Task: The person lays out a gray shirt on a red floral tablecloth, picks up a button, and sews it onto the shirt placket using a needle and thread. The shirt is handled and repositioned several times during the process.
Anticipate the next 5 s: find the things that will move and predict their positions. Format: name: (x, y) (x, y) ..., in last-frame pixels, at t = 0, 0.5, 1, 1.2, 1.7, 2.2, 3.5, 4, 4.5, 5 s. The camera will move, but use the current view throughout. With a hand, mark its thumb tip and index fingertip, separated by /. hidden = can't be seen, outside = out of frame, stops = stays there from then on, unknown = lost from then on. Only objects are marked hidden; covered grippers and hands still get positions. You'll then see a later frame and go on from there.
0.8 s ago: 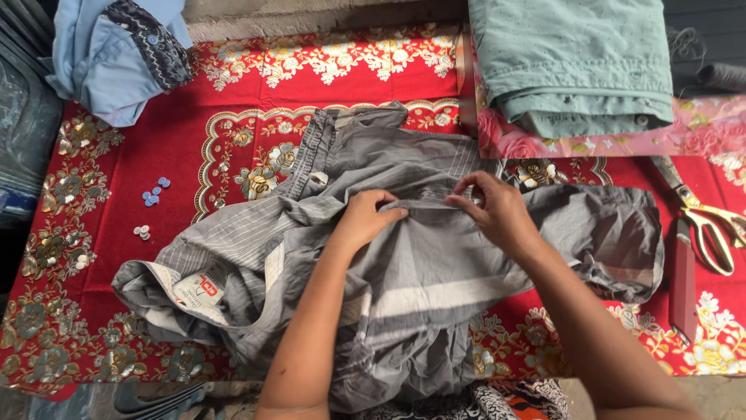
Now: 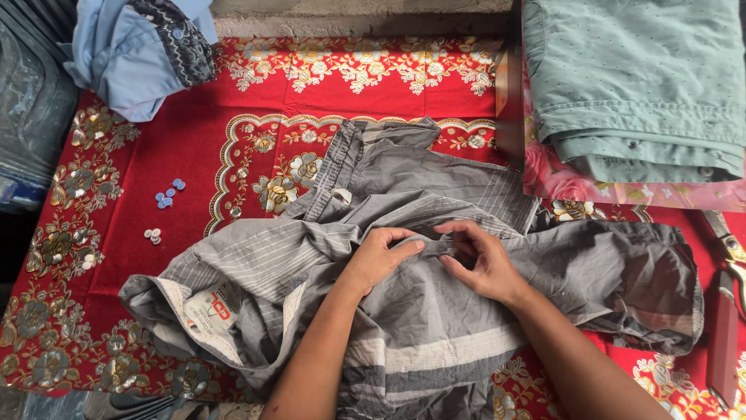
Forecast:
small gray button: hidden (466, 249) (469, 252) (467, 254) (425, 246) (426, 247) (423, 244) (430, 247) stops
right hand: (447, 262)/(440, 236) (468, 263)/(457, 244) (484, 234)/(479, 221) (470, 264)/(469, 249) (425, 256)/(426, 242) (430, 256)/(429, 243) (432, 253)/(424, 240) (431, 255)/(431, 243) stops

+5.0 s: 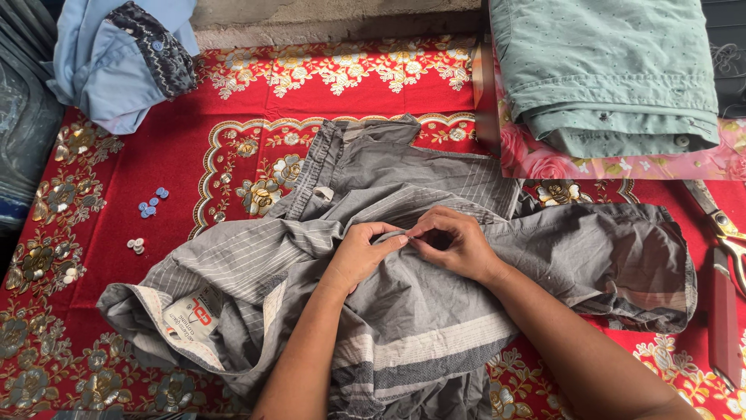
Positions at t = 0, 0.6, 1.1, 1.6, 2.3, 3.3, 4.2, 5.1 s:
sewing needle with thread: hidden hidden hidden hidden hidden (462, 212) (418, 224) (422, 230)
right hand: (416, 245)/(413, 235) (422, 233)/(418, 222) (417, 248)/(414, 235) (416, 247)/(413, 234) (415, 242)/(409, 230) (464, 214)/(470, 208) (430, 225)/(424, 218) (430, 233)/(426, 227)

